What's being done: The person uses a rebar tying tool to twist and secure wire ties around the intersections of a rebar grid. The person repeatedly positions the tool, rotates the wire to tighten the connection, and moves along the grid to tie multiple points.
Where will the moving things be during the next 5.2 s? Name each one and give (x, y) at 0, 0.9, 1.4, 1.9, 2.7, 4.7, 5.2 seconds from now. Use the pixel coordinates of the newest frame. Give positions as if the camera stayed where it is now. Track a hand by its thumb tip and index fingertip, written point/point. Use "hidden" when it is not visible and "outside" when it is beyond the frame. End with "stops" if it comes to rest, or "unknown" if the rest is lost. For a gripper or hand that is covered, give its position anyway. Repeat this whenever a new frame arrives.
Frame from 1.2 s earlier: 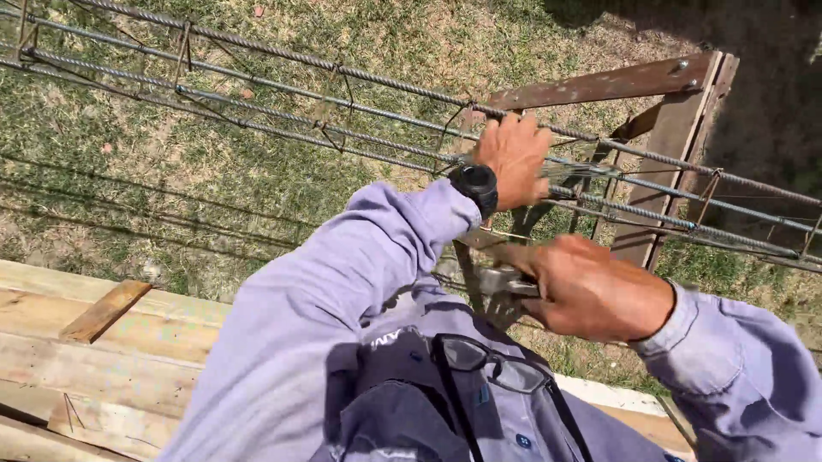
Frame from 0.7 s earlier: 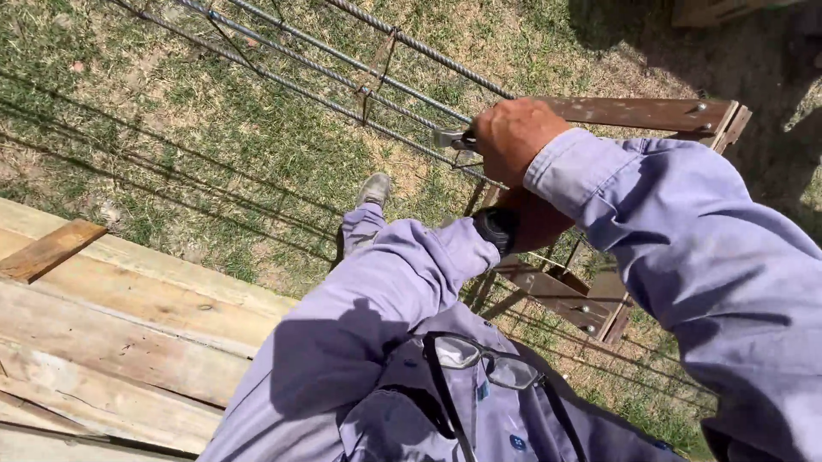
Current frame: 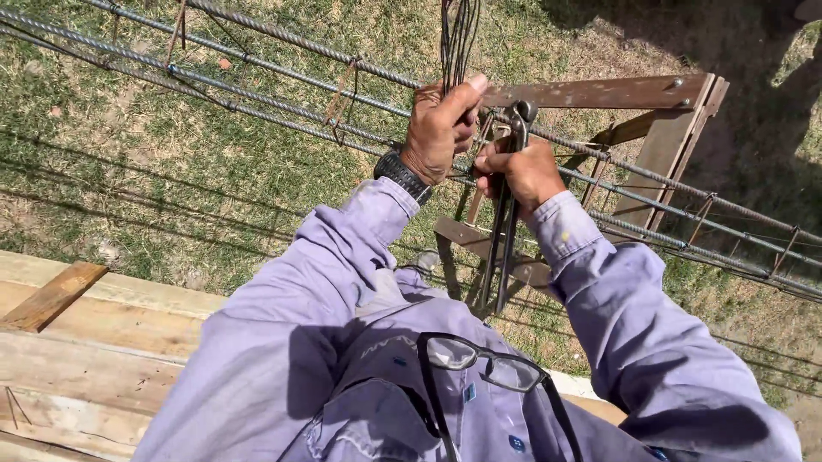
long steel tying pincers: (509, 199) (568, 218) (578, 195) (578, 194) (561, 154) hidden hidden
bundle of tie wires: (456, 64) (442, 107) (438, 114) (433, 110) (430, 104) (533, 108) (567, 92)
long rebar cage: (565, 173) (565, 173) (565, 173) (565, 173) (565, 173) (526, 176) (522, 163)
left hand: (475, 82)/(477, 107) (454, 86)/(496, 130) (447, 91)/(492, 134) (444, 89)/(490, 136) (444, 91)/(490, 144) (545, 144)/(515, 108) (582, 148)/(563, 132)
right hand: (481, 161)/(486, 152) (605, 248)/(577, 196) (603, 232)/(568, 171) (601, 231)/(572, 168) (603, 171)/(544, 129) unknown

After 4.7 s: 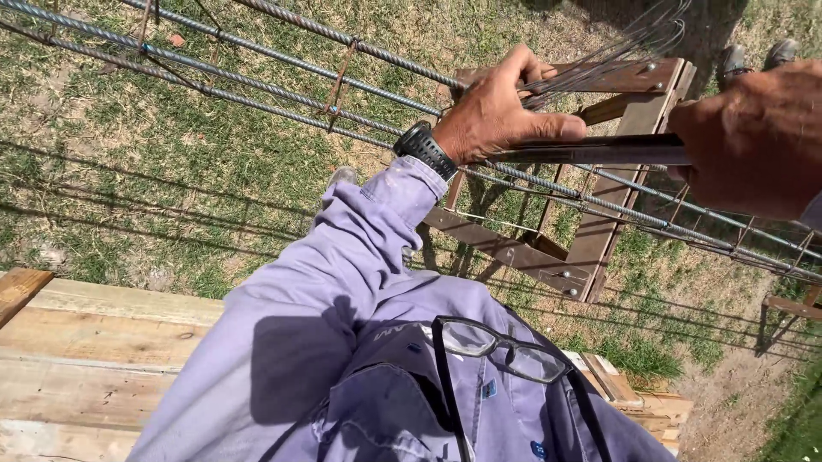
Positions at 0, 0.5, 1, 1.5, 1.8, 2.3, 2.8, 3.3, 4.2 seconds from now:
long steel tying pincers: hidden hidden (657, 137) (641, 125) (624, 161) (649, 189) (634, 187) (610, 217) (471, 353)
bundle of tie wires: (559, 82) (592, 66) (652, 112) hidden hidden hidden hidden hidden (468, 305)
long rebar cage: (539, 154) (530, 147) (525, 145) (517, 164) (521, 158) (539, 149) (557, 171) (570, 157) (570, 157)
left hand: (573, 120)/(536, 83) (614, 124)/(582, 108) (636, 144)/(630, 116) (608, 173)/(611, 151) (611, 200)/(615, 181) (625, 190)/(583, 190) (604, 237)/(605, 218) (643, 227)/(619, 210) (455, 298)/(485, 307)

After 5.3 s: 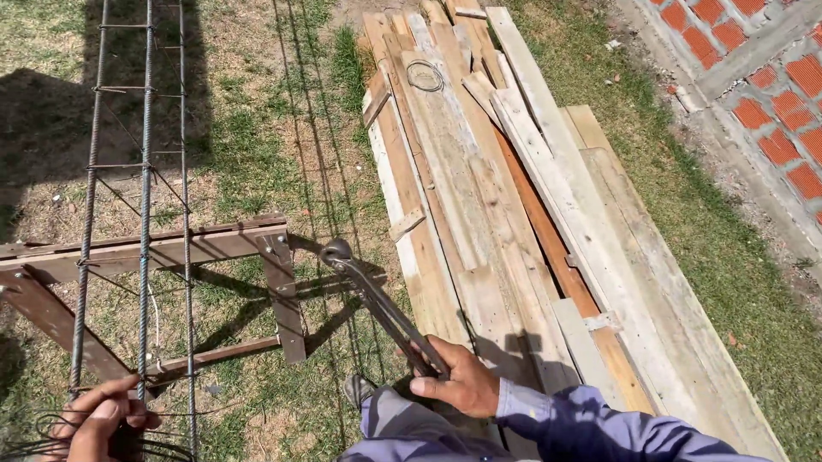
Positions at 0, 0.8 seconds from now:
long steel tying pincers: (388, 312) (301, 344)
bundle of tie wires: (122, 439) outside
left hand: (114, 403)/(130, 382) outside/(170, 453)
right hand: (410, 379)/(399, 362) (311, 381)/(313, 380)

